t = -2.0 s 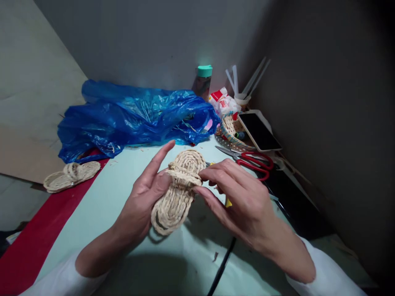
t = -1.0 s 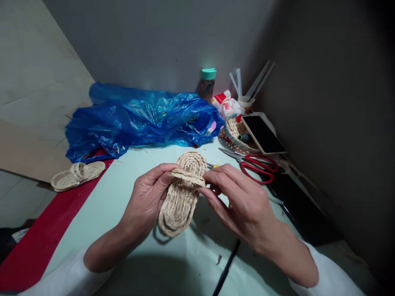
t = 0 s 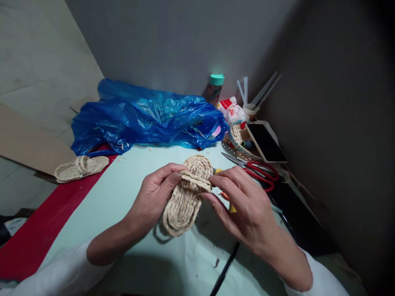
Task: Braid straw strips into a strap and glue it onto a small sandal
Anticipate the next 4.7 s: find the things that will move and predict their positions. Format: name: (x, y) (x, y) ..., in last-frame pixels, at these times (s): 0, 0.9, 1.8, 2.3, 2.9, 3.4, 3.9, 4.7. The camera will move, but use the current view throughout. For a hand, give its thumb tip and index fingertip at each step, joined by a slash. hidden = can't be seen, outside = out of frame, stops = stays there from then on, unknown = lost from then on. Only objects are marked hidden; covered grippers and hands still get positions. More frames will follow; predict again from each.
small woven straw sandal with braided strap: (187, 195) (186, 198) (185, 189) (195, 194) (203, 198) (198, 193) (201, 198) (200, 185)
left hand: (184, 171)/(189, 176) (187, 169)/(190, 177) (178, 164)/(180, 169) (185, 181)/(180, 180) (181, 194)/(194, 195) (181, 195)/(195, 192) (189, 199)/(203, 197) (173, 157)/(191, 163)
right hand: (207, 195)/(207, 188) (204, 199)/(205, 191) (244, 168)/(240, 161) (223, 170)/(224, 179) (232, 168)/(238, 193) (227, 177)/(224, 171) (205, 203)/(210, 203) (216, 193)/(228, 205)

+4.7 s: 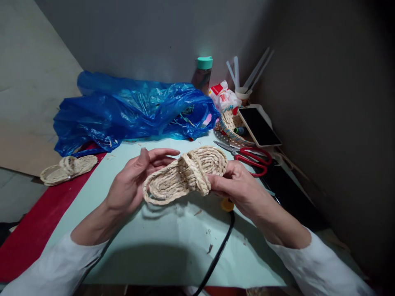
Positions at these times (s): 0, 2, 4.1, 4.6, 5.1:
small woven straw sandal with braided strap: (185, 174) (156, 166) outside outside (54, 130)
left hand: (153, 147)/(176, 153) (159, 162)/(162, 159) outside outside (51, 136)/(67, 114)
right hand: (201, 181)/(215, 192) (203, 165)/(204, 165) (117, 261)/(86, 242) outside/(71, 280) unknown

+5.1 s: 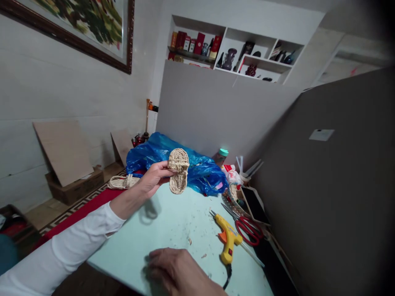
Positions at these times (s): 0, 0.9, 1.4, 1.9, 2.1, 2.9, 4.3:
small woven straw sandal with braided strap: (178, 170) (196, 197) (202, 206) (205, 209) (204, 209) (202, 202) (190, 200)
left hand: (180, 173)/(182, 166) (197, 198)/(197, 193) (202, 207)/(205, 200) (203, 206)/(208, 207) (201, 205)/(208, 208) (196, 197)/(202, 202) (191, 204)/(197, 203)

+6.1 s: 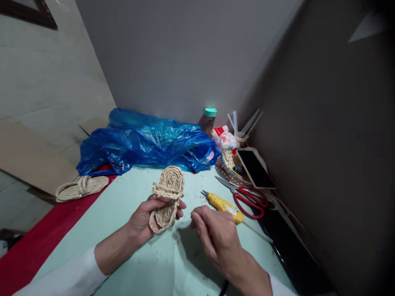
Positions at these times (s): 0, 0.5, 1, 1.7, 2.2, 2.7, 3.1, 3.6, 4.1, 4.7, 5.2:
small woven straw sandal with braided strap: (167, 198) (168, 199) (175, 213) (177, 220) (176, 227) (177, 228) (176, 229) (178, 228) (177, 228) (181, 219) (177, 200)
left hand: (172, 201)/(179, 197) (174, 205)/(177, 198) (181, 210)/(184, 215) (184, 216)/(188, 196) (174, 208)/(180, 205) (173, 211)/(178, 209) (172, 211)/(176, 212) (171, 216)/(175, 221) (170, 211)/(173, 215) (177, 209)/(171, 198) (178, 206)/(167, 177)
right hand: (197, 217)/(194, 227) (198, 211)/(194, 217) (195, 211)/(193, 209) (188, 217)/(185, 210) (186, 213)/(186, 205) (194, 223)/(193, 224) (196, 225)/(195, 229) (201, 230)/(194, 234) (192, 224)/(196, 225) (203, 207)/(204, 204) (193, 215)/(194, 193)

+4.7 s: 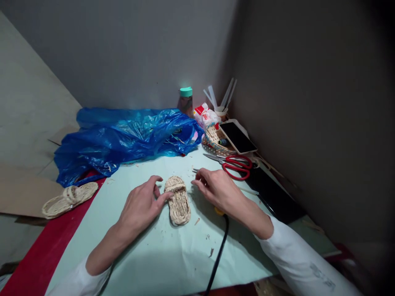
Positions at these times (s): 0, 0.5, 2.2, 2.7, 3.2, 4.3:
small woven straw sandal with braided strap: (178, 200) (170, 184) (178, 153) (181, 154) (184, 156) (186, 155)
left hand: (172, 192)/(165, 184) (171, 189)/(155, 166) (179, 153)/(181, 149) (182, 154)/(186, 150) (186, 155)/(190, 151) (184, 156)/(189, 149)
right hand: (195, 183)/(196, 181) (186, 192)/(184, 172) (215, 119)/(216, 117) unknown

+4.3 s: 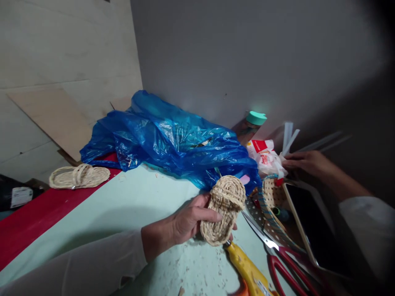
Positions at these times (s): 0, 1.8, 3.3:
small woven straw sandal with braided strap: (223, 210) (170, 231) (168, 271)
left hand: (224, 218)/(232, 203) (170, 250)/(183, 226) (170, 293)/(186, 258)

